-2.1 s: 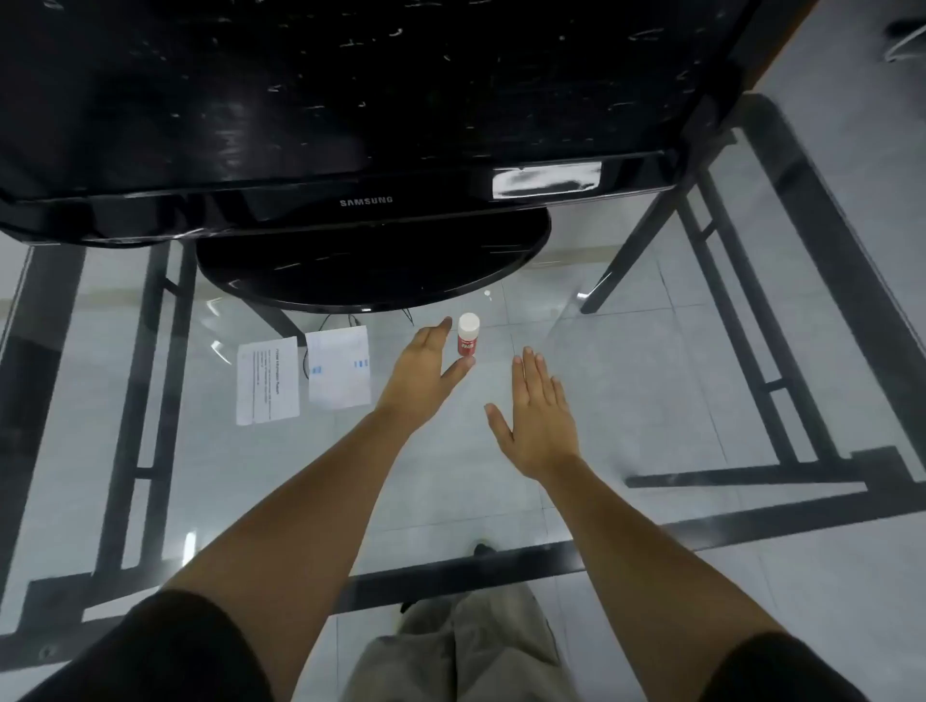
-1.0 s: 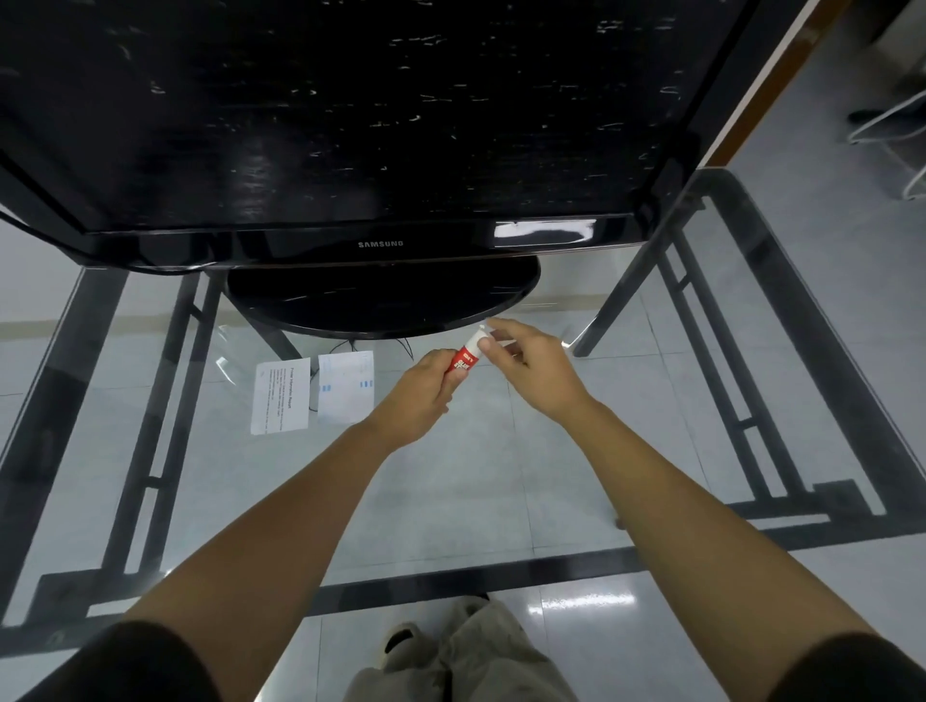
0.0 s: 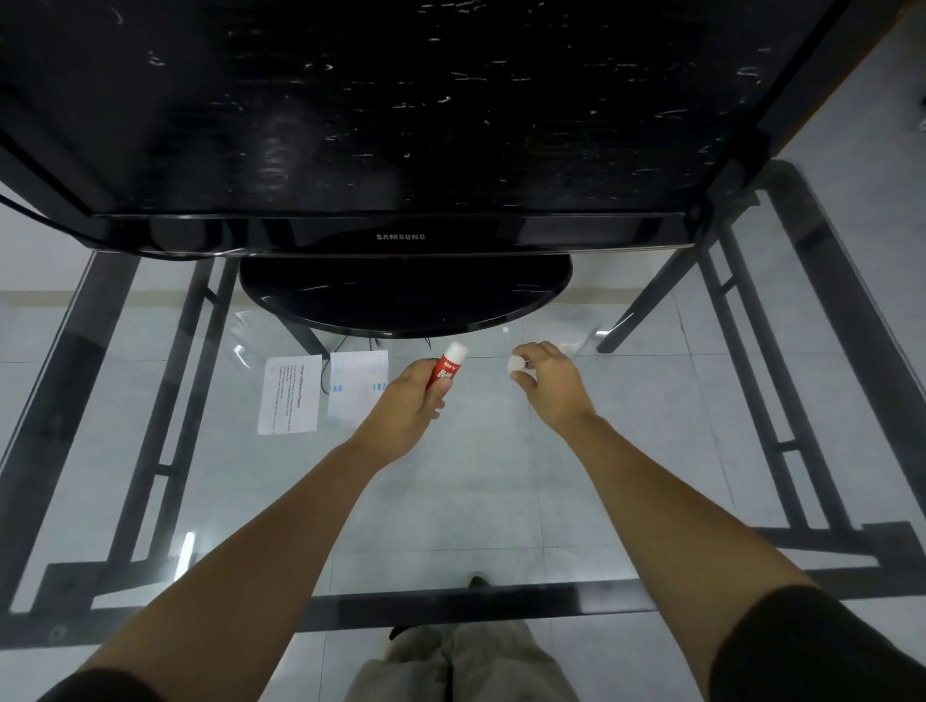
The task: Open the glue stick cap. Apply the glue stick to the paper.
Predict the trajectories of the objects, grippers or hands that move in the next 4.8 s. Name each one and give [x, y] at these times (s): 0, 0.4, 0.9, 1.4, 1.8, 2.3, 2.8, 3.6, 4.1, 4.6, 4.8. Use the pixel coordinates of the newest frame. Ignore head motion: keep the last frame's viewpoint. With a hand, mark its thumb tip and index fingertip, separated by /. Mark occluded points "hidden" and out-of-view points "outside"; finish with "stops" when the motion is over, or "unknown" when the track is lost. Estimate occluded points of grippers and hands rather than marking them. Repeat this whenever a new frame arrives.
red and white glue stick: [447, 369] [443, 366] [435, 301] [416, 304] [381, 328] [385, 326] [388, 319] [393, 317] [391, 319] [391, 315] [383, 314]
left hand: [446, 376]/[445, 365] [444, 376]/[441, 361] [440, 325]/[428, 302] [396, 334]/[350, 314] [313, 314]/[367, 342] [365, 369]/[346, 354] [356, 363]/[343, 356] [339, 352]/[364, 329] [345, 357]/[361, 341] [356, 359]/[362, 332] [349, 354]/[363, 336]
right hand: [518, 372]/[516, 354] [517, 380]/[519, 348] [523, 310]/[521, 299] [433, 312]/[432, 292] [382, 306]/[376, 305] [385, 303]/[377, 303] [391, 299]/[380, 294] [392, 302]/[381, 290] [391, 302]/[379, 292] [388, 302]/[381, 285] [387, 307]/[389, 284]

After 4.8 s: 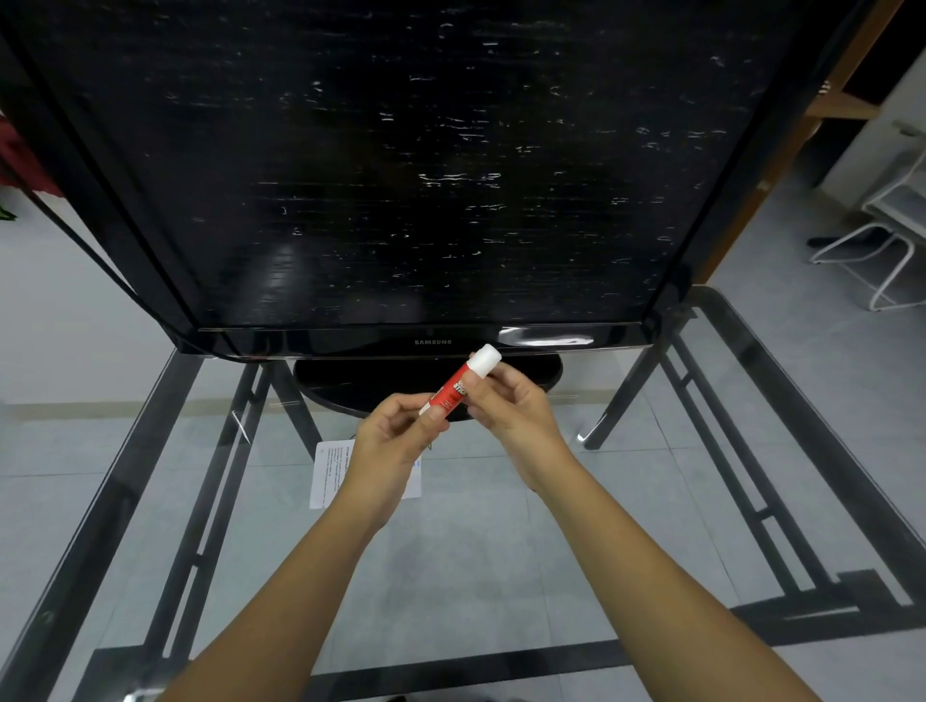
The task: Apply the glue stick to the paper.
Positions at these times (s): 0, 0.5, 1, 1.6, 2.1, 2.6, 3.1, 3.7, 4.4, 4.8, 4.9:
red and white glue stick: [459, 382] [456, 383] [353, 394] [315, 400] [370, 434] [408, 478] [400, 467] [431, 478] [426, 442] [438, 469] [430, 437]
white paper with blue marks: [414, 482] [414, 482] [414, 482] [384, 460] [437, 467] [456, 475] stops
left hand: [439, 408]/[441, 399] [443, 413]/[438, 392] [342, 415]/[348, 403] [298, 424]/[308, 412] [355, 455]/[364, 445] [396, 483]/[398, 474] [380, 454]/[373, 454] [446, 490]/[438, 474] [437, 454]/[429, 444] [447, 477]/[442, 464] [441, 447]/[435, 438]
right hand: [465, 376]/[461, 363] [470, 375]/[463, 371] [428, 417]/[434, 409] [394, 488]/[419, 462] [450, 494]/[457, 475] [470, 503]/[472, 479] [470, 501]/[472, 464] stops

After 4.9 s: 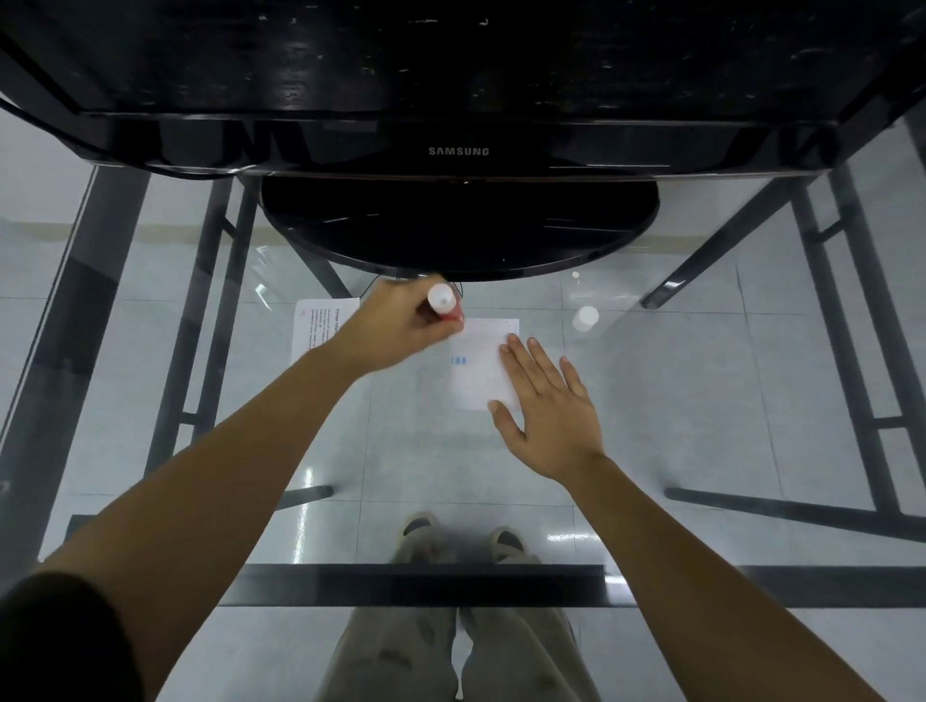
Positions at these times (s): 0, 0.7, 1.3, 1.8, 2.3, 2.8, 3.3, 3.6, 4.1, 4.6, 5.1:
red and white glue stick: [447, 307] [465, 315] [478, 358] [479, 339] [485, 333] [507, 367] [478, 315] [486, 309] [496, 285] [477, 309] [559, 286]
left hand: [463, 322]/[455, 308] [483, 352]/[474, 335] [491, 384]/[485, 363] [493, 360]/[484, 342] [500, 364]/[492, 346] [517, 389]/[511, 370] [489, 330]/[478, 314] [499, 332]/[487, 311] [510, 298]/[499, 281] [472, 309]/[468, 308] [562, 308]/[557, 278]
right hand: [495, 398]/[508, 343] [494, 399]/[507, 342] [504, 396]/[509, 343] [501, 398]/[509, 344] [499, 400]/[509, 340] [496, 400]/[510, 337] [499, 401]/[509, 341] [500, 403]/[509, 352] [503, 402]/[510, 352] [506, 391]/[514, 352] [577, 392]/[612, 348]

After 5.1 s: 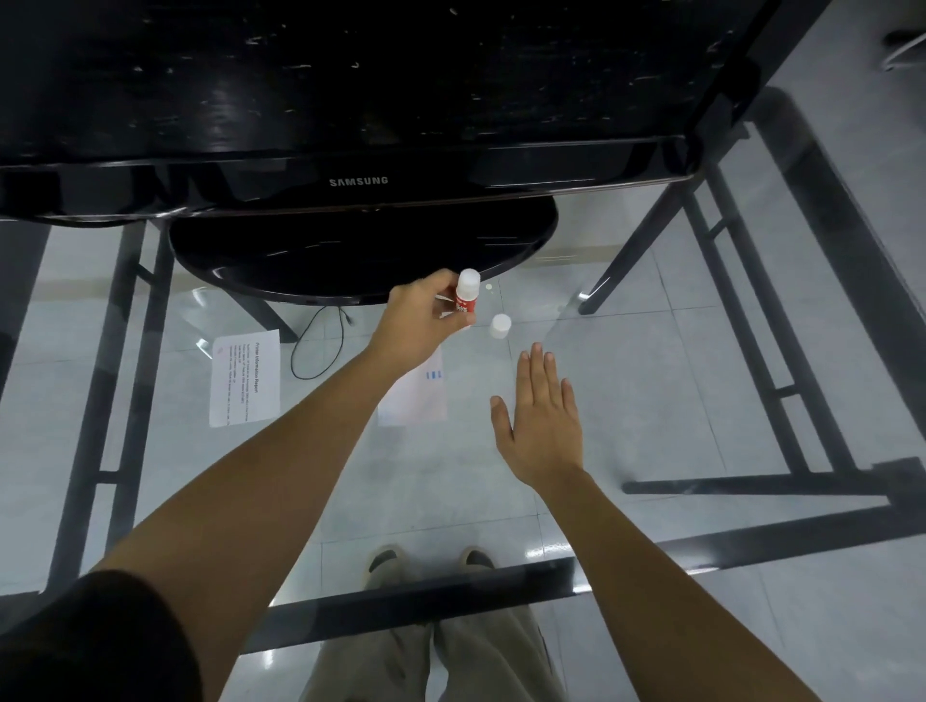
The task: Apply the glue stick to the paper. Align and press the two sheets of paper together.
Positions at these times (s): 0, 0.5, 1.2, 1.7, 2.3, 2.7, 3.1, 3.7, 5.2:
white paper with blue marks: [415, 388] [415, 388] [415, 388] [400, 377] [436, 361] [429, 363] [388, 359] [363, 391] [370, 375]
white paper with black text: [245, 378] [245, 378] [246, 363] [244, 379] [362, 371] [379, 376] [357, 400] [357, 400] hidden
left hand: [473, 317]/[466, 290] [478, 320]/[471, 289] [257, 379]/[244, 359] [257, 401]/[231, 374] [341, 410]/[343, 364] [358, 415]/[366, 375] [382, 331]/[392, 345] [342, 363]/[353, 368] [343, 367]/[347, 346]
right hand: [499, 395]/[528, 350] [499, 395]/[528, 350] [413, 408]/[459, 380] [413, 411]/[433, 386] [462, 397]/[468, 360] [452, 398]/[459, 362] [423, 392]/[447, 367] [410, 371]/[433, 351] [408, 371]/[405, 345]

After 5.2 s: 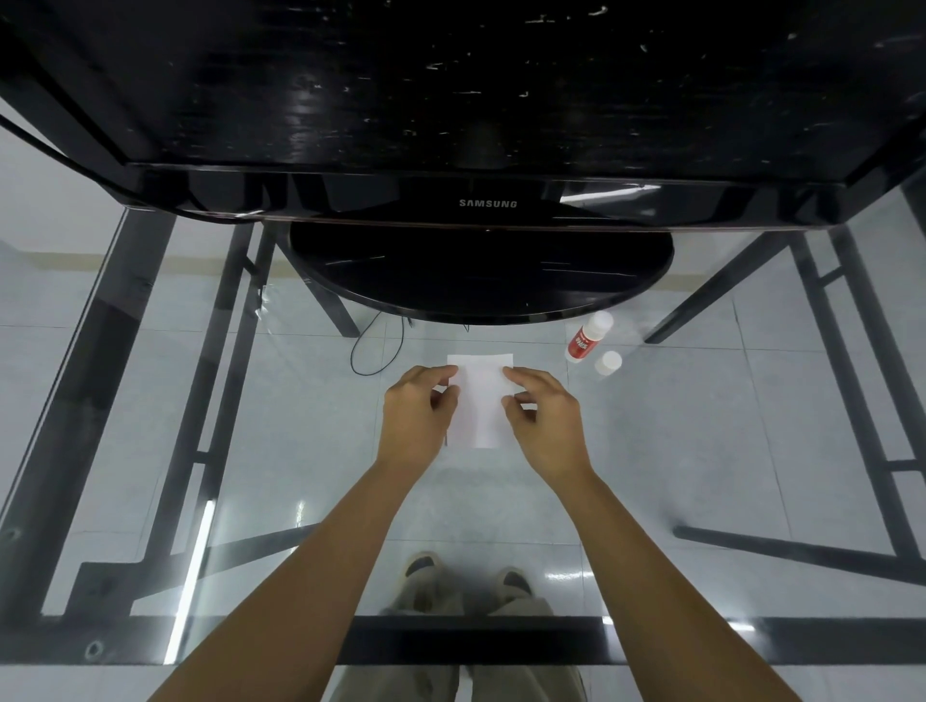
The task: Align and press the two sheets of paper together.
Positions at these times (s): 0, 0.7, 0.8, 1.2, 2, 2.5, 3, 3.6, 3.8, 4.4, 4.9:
left hand: [446, 386]/[450, 365] [446, 383]/[450, 362] [445, 383]/[450, 363] [446, 384]/[448, 364] [453, 413]/[444, 379] [454, 410]/[444, 371] [467, 413]/[454, 364] [467, 483]/[460, 434] [470, 463]/[457, 432] [468, 446]/[456, 386] [464, 412]/[449, 355]
right hand: [508, 397]/[506, 370] [506, 396]/[506, 369] [505, 395]/[504, 368] [506, 394]/[505, 367] [490, 415]/[503, 363] [490, 413]/[500, 361] [493, 411]/[501, 360] stops

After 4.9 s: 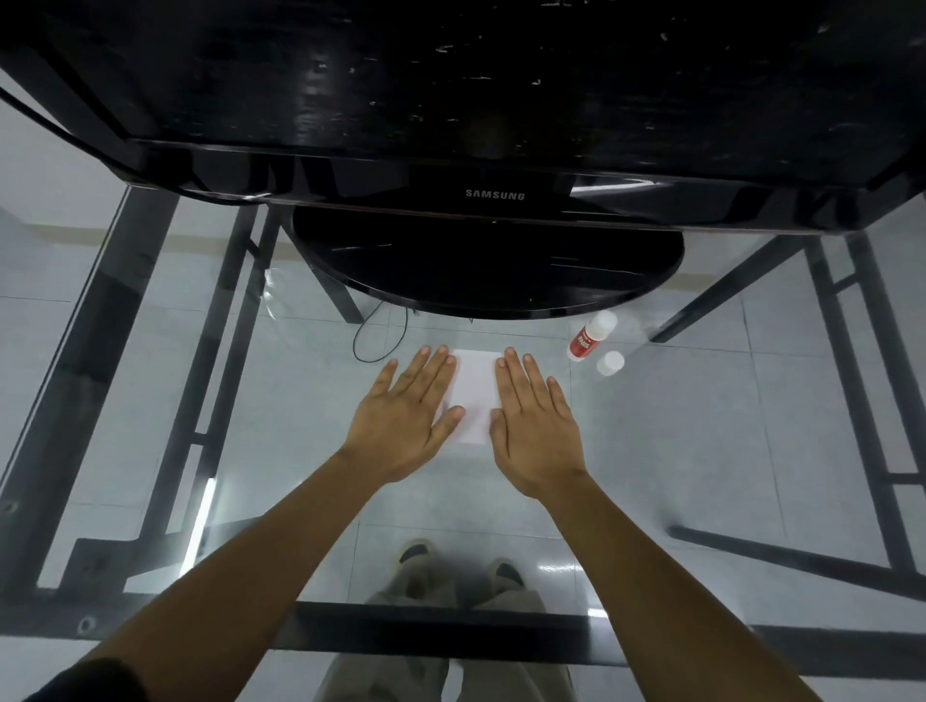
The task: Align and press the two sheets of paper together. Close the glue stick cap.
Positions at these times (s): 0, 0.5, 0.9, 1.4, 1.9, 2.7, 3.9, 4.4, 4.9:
red and white glue stick: [590, 336] [590, 336] [590, 336] [590, 336] [590, 336] [590, 336] [590, 336] [592, 334] [556, 343]
left hand: [461, 407]/[448, 349] [458, 385]/[449, 339] [455, 395]/[449, 349] [453, 396]/[447, 349] [453, 395]/[446, 348] [454, 396]/[446, 350] [489, 370]/[480, 327] [600, 351]/[588, 322] [564, 346]/[556, 340]
right hand: [495, 407]/[505, 356] [495, 405]/[505, 356] [484, 410]/[490, 360] [487, 398]/[491, 350] [488, 410]/[500, 360] [488, 413]/[499, 362] [559, 435]/[585, 395] [565, 440]/[600, 400] [607, 413]/[622, 385]

